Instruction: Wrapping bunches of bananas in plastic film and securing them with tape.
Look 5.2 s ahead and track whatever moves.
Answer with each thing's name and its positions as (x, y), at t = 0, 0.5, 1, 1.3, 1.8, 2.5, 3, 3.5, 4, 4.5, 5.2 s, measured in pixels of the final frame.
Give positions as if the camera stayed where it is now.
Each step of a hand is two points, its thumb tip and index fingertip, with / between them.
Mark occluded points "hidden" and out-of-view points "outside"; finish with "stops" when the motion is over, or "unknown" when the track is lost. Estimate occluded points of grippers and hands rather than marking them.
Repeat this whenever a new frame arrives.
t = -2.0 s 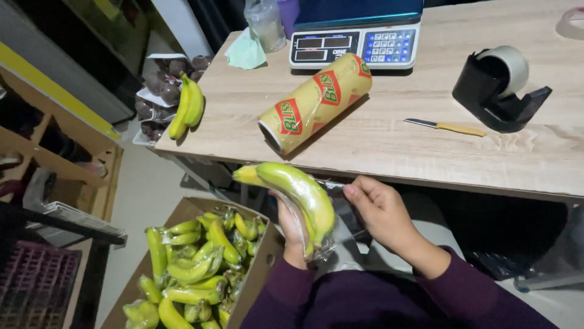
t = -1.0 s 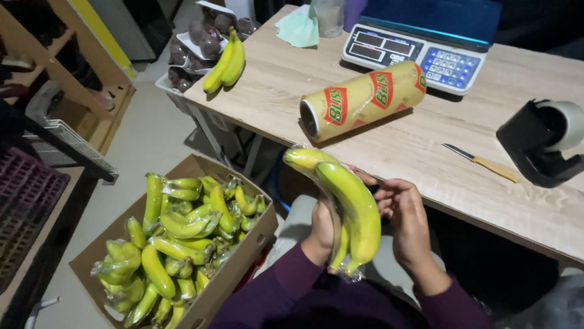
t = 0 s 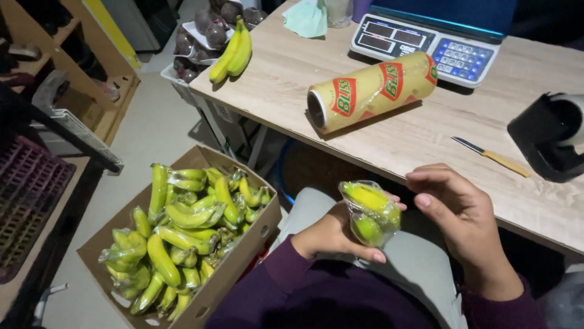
film-wrapped banana bunch: (370, 213) (381, 226) (384, 209) (384, 205) (386, 208) (385, 223) (388, 220) (365, 229) (371, 217) (373, 215) (374, 201)
left hand: (383, 260)/(399, 206) (389, 273)/(397, 222) (395, 256)/(389, 205) (403, 248)/(389, 194) (401, 252)/(388, 197) (389, 271)/(390, 230) (382, 265)/(392, 207) (343, 214)/(393, 235) (360, 225)/(392, 211) (369, 249)/(388, 193) (378, 240)/(368, 188)
right hand: (418, 198)/(411, 179) (394, 198)/(389, 201) (420, 182)/(420, 177) (391, 197)/(398, 192) (417, 180)/(414, 189) (416, 200)/(421, 180) (417, 189)/(411, 193) (405, 226)/(417, 161) (414, 203)/(414, 198) (400, 209)/(394, 214) (443, 187)/(437, 197)

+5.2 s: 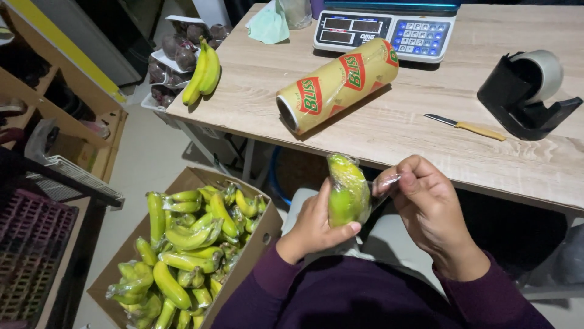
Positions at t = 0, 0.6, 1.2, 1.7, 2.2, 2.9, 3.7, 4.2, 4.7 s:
film-wrapped banana bunch: (348, 192) (354, 192) (357, 192) (369, 212) (376, 223) (380, 231) (359, 205) (331, 177) (325, 181)
left hand: (357, 230)/(342, 181) (366, 225)/(343, 177) (371, 226)/(346, 178) (372, 254)/(365, 206) (370, 263)/(372, 217) (365, 265)/(381, 217) (358, 216)/(369, 195) (295, 153)/(322, 143) (288, 157)/(322, 152)
right hand: (402, 168)/(400, 178) (387, 169)/(386, 166) (380, 167)/(381, 174) (382, 165)/(383, 175) (384, 168)/(380, 178) (373, 185)/(378, 196) (383, 159)/(364, 153) (403, 164)/(386, 151) (356, 197)/(355, 189)

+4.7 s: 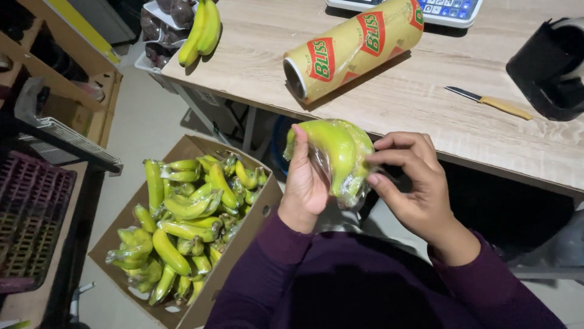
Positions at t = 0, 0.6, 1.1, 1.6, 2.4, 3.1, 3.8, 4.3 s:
film-wrapped banana bunch: (336, 155) (332, 154) (329, 155) (316, 151) (310, 157) (317, 161) (400, 149) (373, 165)
left hand: (297, 127)/(334, 123) (299, 127)/(335, 128) (294, 125)/(331, 136) (274, 128)/(301, 121) (274, 124)/(304, 128) (284, 129)/(317, 142) (372, 183)/(376, 175) (396, 203)/(374, 161)
right hand: (371, 174)/(371, 166) (375, 179)/(366, 165) (368, 194)/(365, 199) (348, 192)/(347, 184) (371, 185)/(376, 177) (364, 167)/(369, 174) (385, 164)/(399, 120) (391, 168)/(410, 115)

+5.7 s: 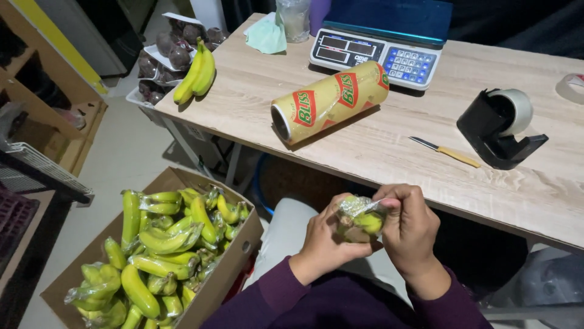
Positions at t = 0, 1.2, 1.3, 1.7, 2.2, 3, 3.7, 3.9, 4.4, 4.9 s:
film-wrapped banana bunch: (360, 218) (363, 234) (362, 237) (361, 236) (365, 240) (364, 252) (364, 245) (364, 249) (346, 237) (338, 234)
left hand: (370, 246)/(355, 200) (369, 277)/(370, 236) (369, 279)/(367, 236) (370, 275)/(371, 221) (370, 281)/(370, 225) (365, 290)/(368, 245) (382, 283)/(359, 201) (380, 291)/(361, 204) (363, 271)/(342, 207) (356, 267)/(332, 205)
right hand: (391, 199)/(388, 202) (383, 212)/(375, 209) (371, 229)/(369, 215) (369, 224)/(371, 227) (373, 208)/(375, 213) (373, 208)/(370, 217) (365, 205)/(361, 211) (362, 210)/(357, 214) (509, 147)/(518, 136) (542, 118)/(538, 131)

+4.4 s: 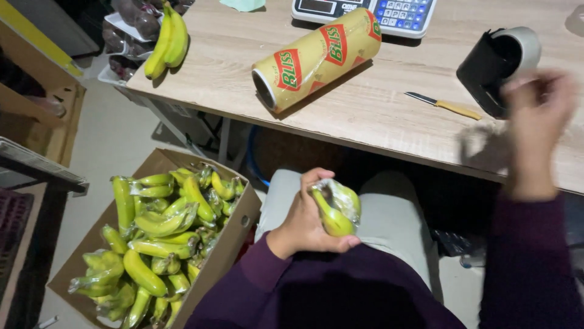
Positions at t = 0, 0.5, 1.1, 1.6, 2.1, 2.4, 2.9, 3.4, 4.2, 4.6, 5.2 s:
film-wrapped banana bunch: (336, 207) (328, 205) (326, 201) (329, 203) (327, 218) (329, 221) (348, 233) (354, 235) (348, 237) (346, 227) (341, 228)
black tape dispenser: (493, 71) (501, 77) (501, 75) (509, 80) (506, 82) (497, 84) stops
left hand: (355, 241)/(330, 177) (348, 238)/(320, 175) (348, 233)/(319, 174) (352, 235)/(323, 174) (343, 258)/(321, 190) (345, 260)/(326, 187) (360, 277)/(353, 195) (364, 273)/(362, 197) (358, 283)/(355, 185) (353, 274)/(347, 170) (344, 271)/(352, 189)
right hand: (509, 95)/(520, 81) (546, 59)/(541, 74) (558, 82)/(560, 85) (538, 98)/(540, 106) (541, 100)/(537, 107) (536, 115)/(532, 130) (364, 226)/(386, 236) (366, 219)/(394, 211) (365, 211)/(333, 195) (354, 201)/(332, 184) (342, 209)/(333, 179)

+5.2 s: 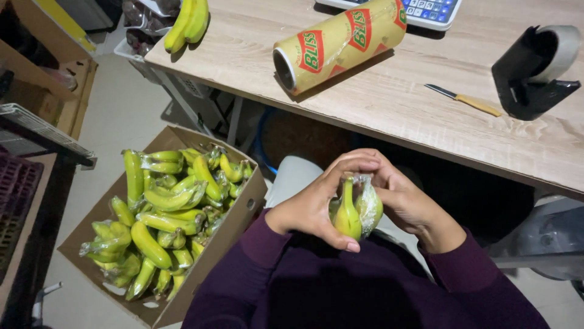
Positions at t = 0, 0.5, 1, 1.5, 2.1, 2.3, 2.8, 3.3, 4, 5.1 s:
film-wrapped banana bunch: (356, 208) (304, 165) (314, 158) (346, 168) (309, 140) (315, 143) (310, 147) (307, 151) (312, 156) (319, 150)
black tape dispenser: (532, 75) (532, 75) (532, 75) (532, 75) (532, 75) (532, 75) (526, 73) (500, 71) (489, 70) (485, 65)
left hand: (357, 249)/(373, 170) (259, 125)/(303, 120) (267, 127)/(297, 126) (317, 176)/(334, 109) (279, 136)/(307, 128) (287, 137)/(315, 134) (285, 138)/(306, 133) (286, 141)/(308, 139) (288, 145)/(310, 139) (297, 142)/(346, 154)
right hand: (358, 191)/(350, 162) (376, 167)/(354, 157) (321, 194)/(335, 146) (386, 156)/(329, 174) outside (579, 61)/(567, 80) (576, 45)/(577, 57) (564, 58)/(577, 59) (543, 89)/(549, 103) (537, 90)/(534, 99)

